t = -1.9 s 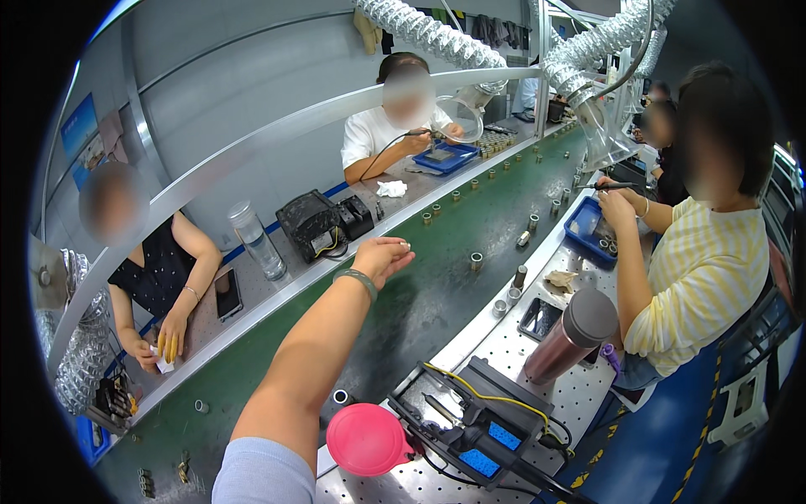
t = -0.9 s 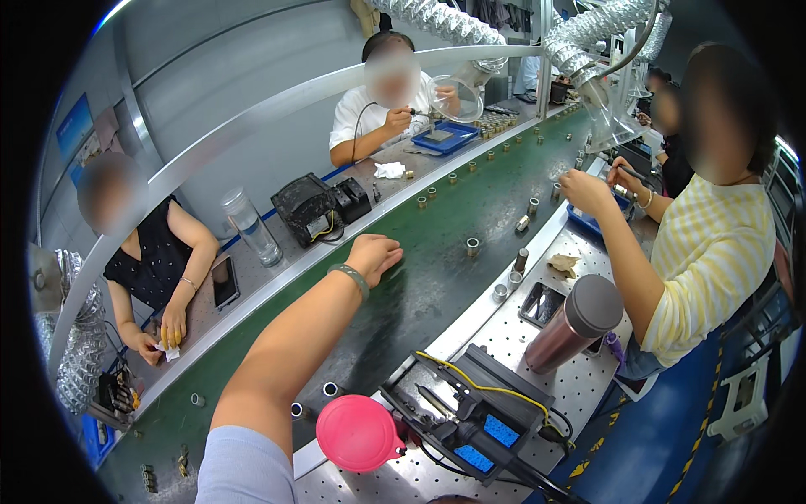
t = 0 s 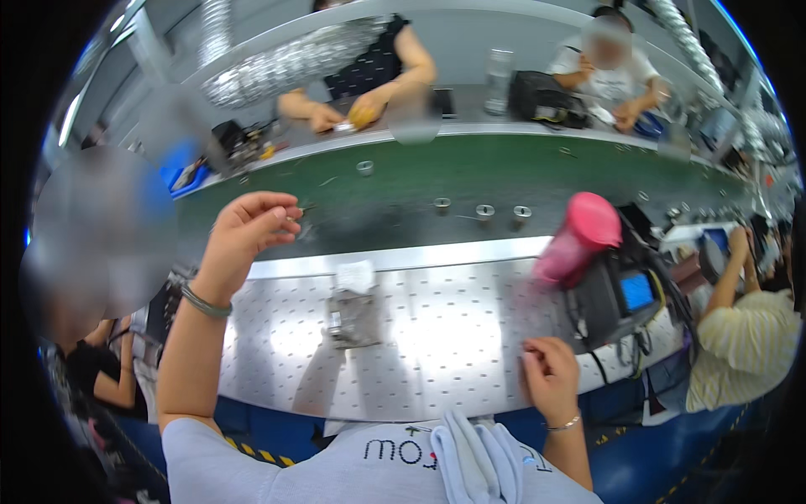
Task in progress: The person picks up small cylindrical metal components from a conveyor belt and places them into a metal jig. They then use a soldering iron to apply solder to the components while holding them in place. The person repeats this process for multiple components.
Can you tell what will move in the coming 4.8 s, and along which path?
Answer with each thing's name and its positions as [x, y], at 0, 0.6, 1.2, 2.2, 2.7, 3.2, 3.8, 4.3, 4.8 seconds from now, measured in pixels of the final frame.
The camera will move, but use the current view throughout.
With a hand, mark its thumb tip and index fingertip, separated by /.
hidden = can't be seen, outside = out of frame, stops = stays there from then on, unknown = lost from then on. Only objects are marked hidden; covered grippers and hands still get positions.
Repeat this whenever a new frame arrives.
metal cylinder component with yellow ring: [485, 214] [485, 214] [485, 214] [485, 214] [485, 214] [485, 214] [485, 214] [410, 230] [345, 304]
bunch of thin wire clippings: hidden [308, 230] [305, 226] [286, 208] stops
left hand: [280, 211]/[291, 202] [314, 279]/[323, 259] [310, 240]/[278, 216] [321, 166]/[309, 160] [306, 175]/[308, 165] [319, 208]/[327, 191] [337, 350]/[340, 290] [354, 354]/[348, 299] [355, 354]/[350, 300]
right hand: [530, 356]/[531, 344] [455, 342]/[452, 321] [460, 331]/[457, 311] [467, 337]/[468, 320] [457, 333]/[457, 316] [456, 323]/[453, 309] [471, 273]/[473, 262] [416, 233]/[417, 223] [351, 301]/[348, 300]

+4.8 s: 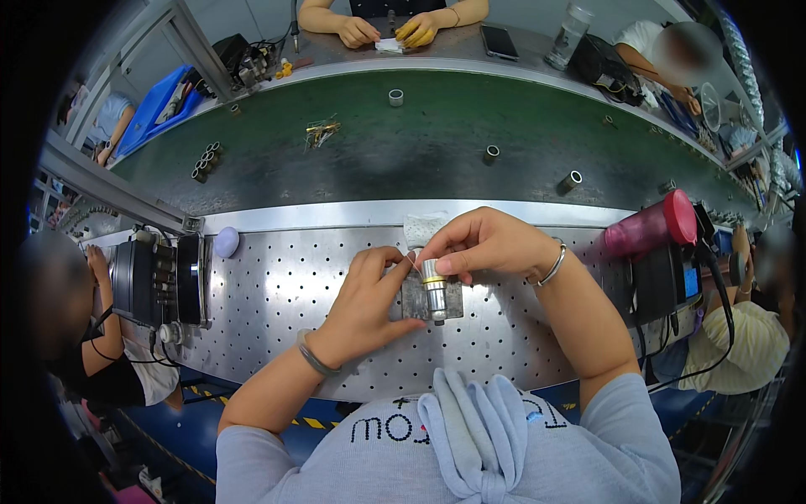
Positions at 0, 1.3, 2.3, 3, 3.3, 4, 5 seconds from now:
square metal jig plate: [432, 294] [431, 305] [430, 293] [459, 321] [452, 322] [443, 319] [440, 313]
metal cylinder component with yellow ring: [432, 272] [439, 276] [509, 207] stops
cylindrical steel jig head: [436, 299] [443, 323] [437, 297] [468, 305] [462, 305] [450, 306] [442, 315]
left hand: [414, 324]/[413, 260] [416, 333]/[416, 264] [422, 330]/[410, 265] [474, 320]/[465, 287] [474, 306]/[444, 298] [449, 319]/[448, 293] [439, 315]/[439, 310]
right hand: [438, 269]/[424, 264] [452, 289]/[437, 269] [512, 214]/[521, 187] [479, 310]/[491, 299] [472, 309]/[487, 296] [471, 321]/[485, 305] [470, 326]/[480, 309]

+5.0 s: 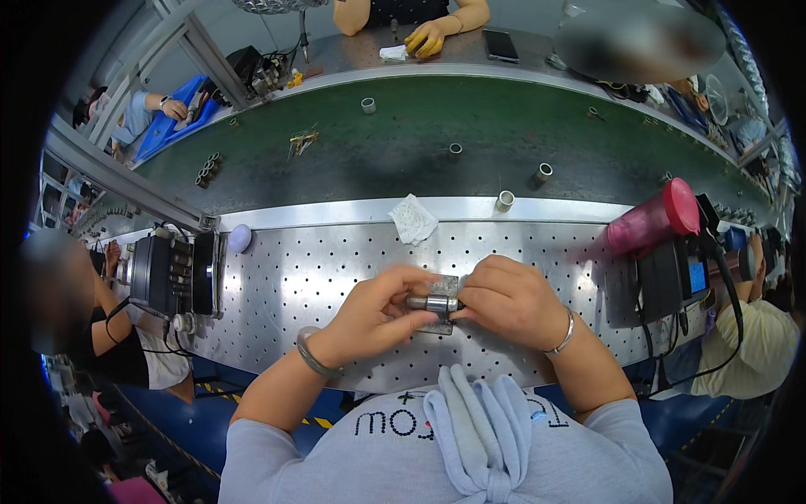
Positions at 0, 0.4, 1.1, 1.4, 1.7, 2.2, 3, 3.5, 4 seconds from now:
cylindrical steel jig head: [432, 304] [429, 297] [432, 298] [406, 301] [396, 295] [416, 305] [179, 296] hidden hidden
left hand: [432, 306]/[433, 302] [435, 315]/[441, 270] [421, 301]/[427, 292] [395, 306]/[403, 298] [384, 307]/[386, 285] [404, 284]/[405, 316] [183, 300]/[176, 298] [188, 302]/[180, 301] [185, 273]/[177, 274]
right hand: [462, 317]/[473, 300] [461, 310]/[473, 294] [459, 312]/[469, 297] [445, 321]/[454, 301] [447, 323]/[460, 304] [445, 321]/[456, 303] [470, 306]/[484, 290] [470, 307]/[484, 292] [468, 310]/[479, 295]

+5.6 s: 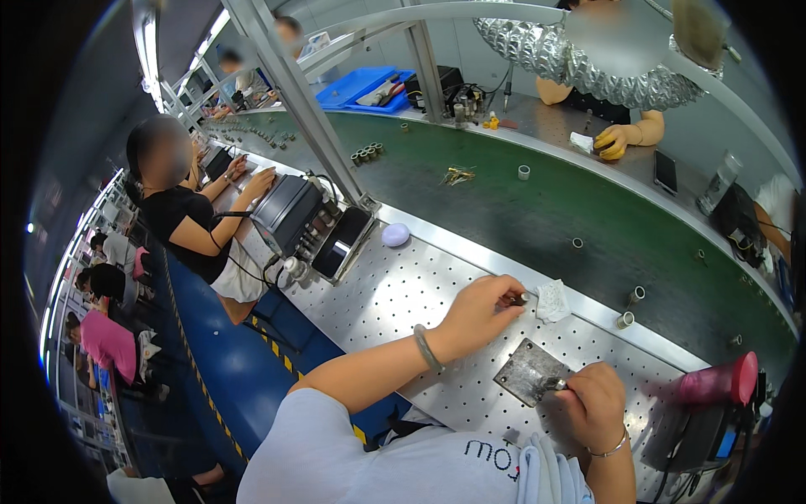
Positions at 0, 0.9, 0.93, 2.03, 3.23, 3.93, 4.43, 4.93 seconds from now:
metal cylinder component with yellow ring: [625, 320] [625, 320] [625, 320] [316, 197] [316, 210] [482, 290] [500, 312] [496, 285]
cylindrical steel jig head: [519, 300] hidden hidden [500, 312] stops
left hand: [524, 313]/[523, 296] [524, 294]/[543, 261] [544, 295]/[564, 268] [321, 203]/[315, 191] [317, 216]/[314, 204] [472, 300]/[477, 276] [492, 326]/[501, 310] [489, 298]/[499, 273]

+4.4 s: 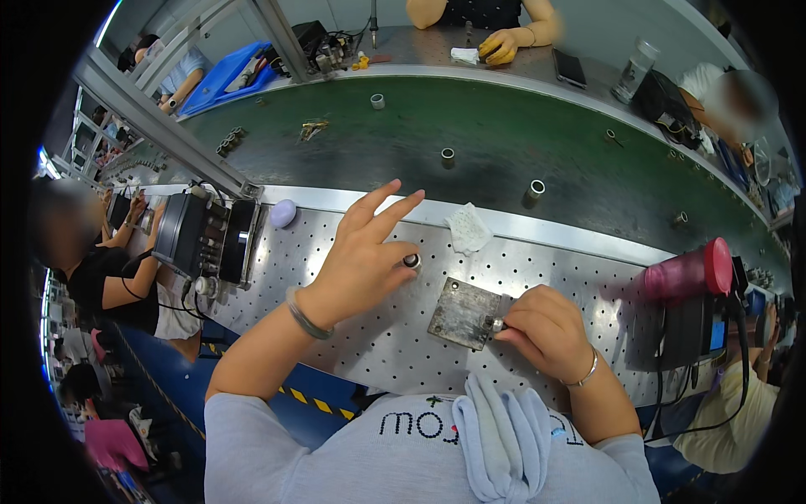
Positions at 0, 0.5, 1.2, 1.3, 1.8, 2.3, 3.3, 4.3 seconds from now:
metal cylinder component with yellow ring: [411, 261] [392, 238] [451, 310] [427, 306] [400, 284] [376, 264] stops
cylindrical steel jig head: [413, 261] [413, 261] [413, 261] [413, 261] [417, 265] [237, 183] [183, 232] [463, 315]
left hand: [409, 278]/[411, 259] [387, 254]/[387, 223] [441, 320]/[448, 295] [418, 313]/[421, 290] [416, 281]/[410, 239] [240, 204]/[252, 191] [179, 241]/[185, 227] [443, 318]/[453, 306]

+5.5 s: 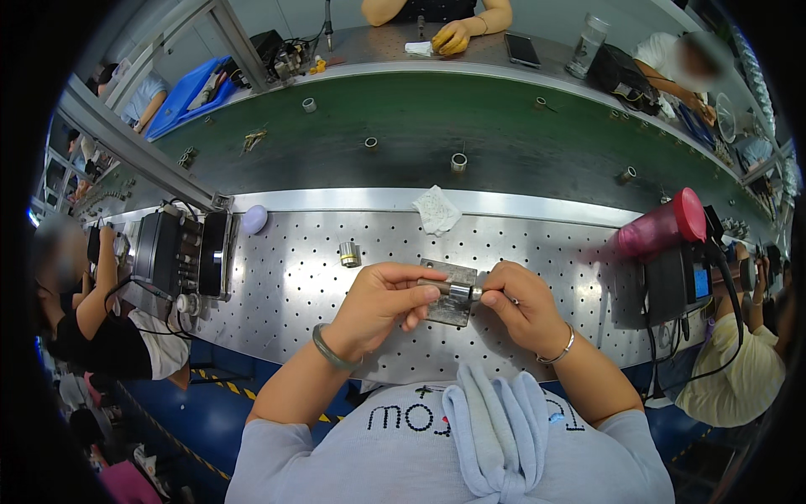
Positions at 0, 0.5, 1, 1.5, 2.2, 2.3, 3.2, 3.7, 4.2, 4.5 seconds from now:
cylindrical steel jig head: [451, 291] [450, 292] [450, 293] [448, 293] [449, 290] [452, 295] [436, 289] [435, 286] [451, 288] [459, 292]
left hand: [430, 290]/[441, 279] [437, 285]/[446, 271] [437, 295]/[444, 271] [434, 290]/[445, 272] [440, 305]/[449, 278] [443, 309]/[450, 281] [438, 306]/[428, 285] [440, 306]/[431, 286] [454, 305]/[441, 292] [447, 316]/[438, 297]
right hand: [481, 300]/[487, 298] [481, 300]/[486, 300] [480, 294]/[480, 306] [478, 292]/[479, 311] [479, 289]/[478, 312] [477, 289]/[476, 310] [461, 280]/[460, 302] [461, 280]/[458, 303] [474, 279]/[469, 305] [482, 280]/[480, 311]

